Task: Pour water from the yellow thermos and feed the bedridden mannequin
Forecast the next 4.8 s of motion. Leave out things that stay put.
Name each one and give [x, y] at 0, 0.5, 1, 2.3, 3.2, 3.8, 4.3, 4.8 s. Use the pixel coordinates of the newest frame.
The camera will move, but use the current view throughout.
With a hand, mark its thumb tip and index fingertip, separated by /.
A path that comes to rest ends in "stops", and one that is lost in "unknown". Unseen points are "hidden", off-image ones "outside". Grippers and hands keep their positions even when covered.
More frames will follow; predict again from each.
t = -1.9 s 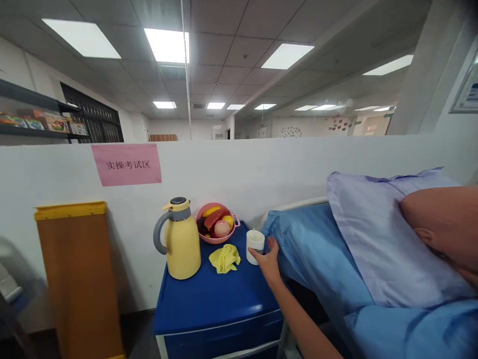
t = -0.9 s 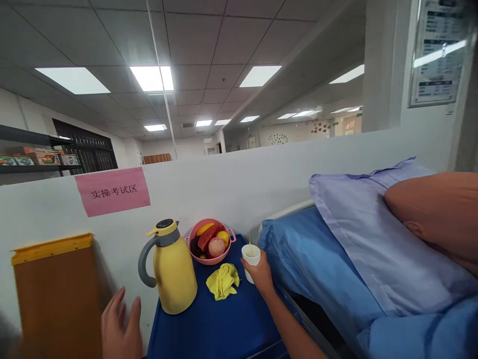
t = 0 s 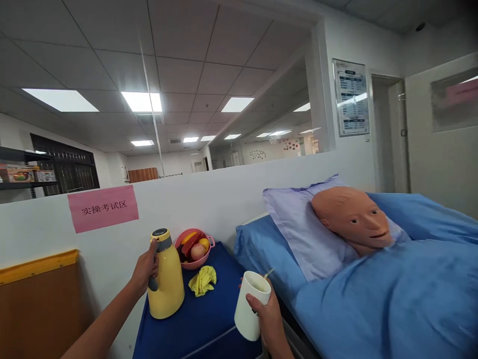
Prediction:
yellow thermos with gray handle: [166, 277] [167, 314] outside outside outside [141, 353] [157, 343] [164, 328]
white cup with straw: [252, 305] [254, 353] outside outside outside outside outside outside
left hand: [157, 239]/[153, 260] [171, 238]/[151, 265] [212, 276]/[156, 326] [254, 306]/[195, 316] [292, 314]/[226, 313] [308, 329]/[238, 315] [302, 315]/[246, 317] [318, 321]/[253, 319]
right hand: [247, 292]/[252, 272] [245, 326]/[251, 299] outside/[253, 315] outside/[245, 333] outside/[258, 329] outside/[258, 329] outside/[258, 337] outside/[259, 343]

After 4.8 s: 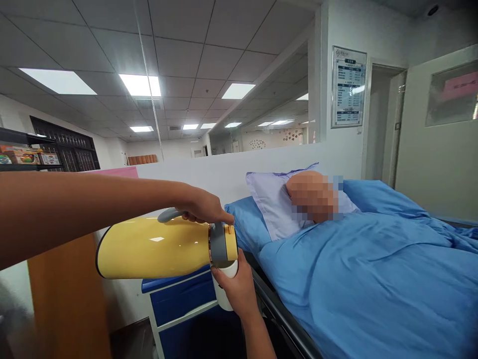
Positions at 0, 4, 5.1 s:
yellow thermos with gray handle: [164, 248] [176, 228] [176, 228]
white cup with straw: [226, 282] [272, 289] [279, 240]
left hand: [241, 224]/[208, 223] [224, 262]/[225, 263] [212, 241]/[208, 242]
right hand: [213, 267]/[220, 254] [264, 286]/[272, 266] [272, 242]/[278, 228]

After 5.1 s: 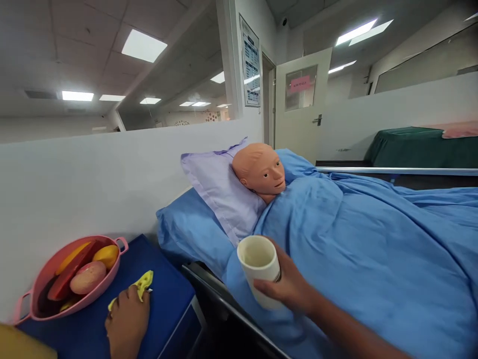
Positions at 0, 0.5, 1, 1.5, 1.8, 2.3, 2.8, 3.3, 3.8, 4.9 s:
white cup with straw: [261, 271] [300, 207] [304, 204] [312, 213] [316, 209] [315, 207] stops
yellow cloth: [139, 286] [209, 255] [296, 215] [299, 232] [302, 232] [307, 234] stops
right hand: [254, 285]/[249, 244] [290, 208]/[290, 191] [301, 203]/[298, 190] [308, 213]/[298, 199] [313, 206]/[304, 198] [311, 202]/[302, 194] [309, 202]/[298, 194] [308, 199]/[295, 195] stops

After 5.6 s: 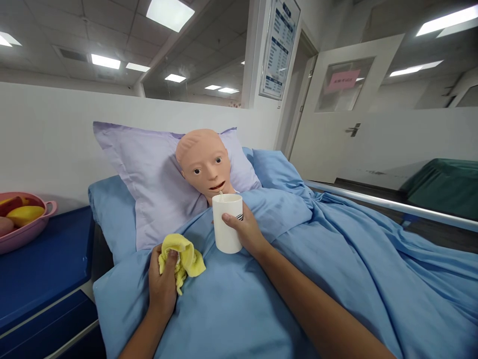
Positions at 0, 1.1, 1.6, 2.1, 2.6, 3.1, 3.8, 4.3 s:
white cup with straw: [228, 223] [236, 219] [245, 215] stops
yellow cloth: [181, 258] [176, 226] [218, 176] [217, 193] [221, 176] [230, 176] [214, 194] [225, 177]
left hand: [172, 246]/[172, 247] [172, 217]/[163, 215] [229, 188]/[236, 182] [222, 206]/[230, 199] [228, 196]/[233, 190] [226, 185]/[240, 178] [221, 207]/[229, 206] [226, 192]/[235, 179]
right hand: [221, 214]/[222, 202] [226, 215]/[234, 198] [241, 201]/[247, 194] stops

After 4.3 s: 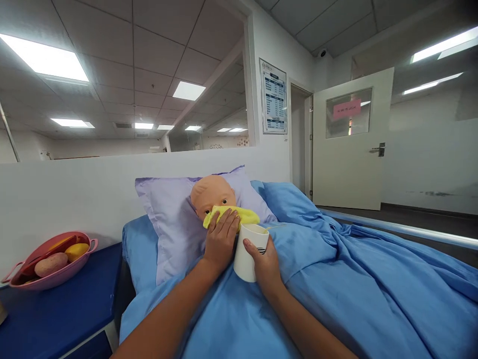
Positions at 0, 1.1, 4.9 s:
white cup with straw: [250, 252] [249, 251] [233, 271]
right hand: [244, 237]/[250, 230] [243, 238]/[250, 231] [229, 251]/[229, 249]

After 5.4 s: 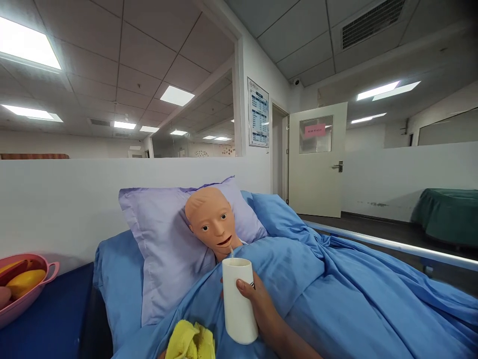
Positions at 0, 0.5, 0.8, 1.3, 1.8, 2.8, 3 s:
white cup with straw: [240, 300] [243, 292] [253, 280] [250, 282] [250, 284] stops
yellow cloth: hidden hidden [222, 260] [223, 248] [228, 243] [226, 250] [236, 244]
right hand: [236, 277]/[229, 271] [240, 280]/[240, 266] [249, 267]/[252, 256] stops

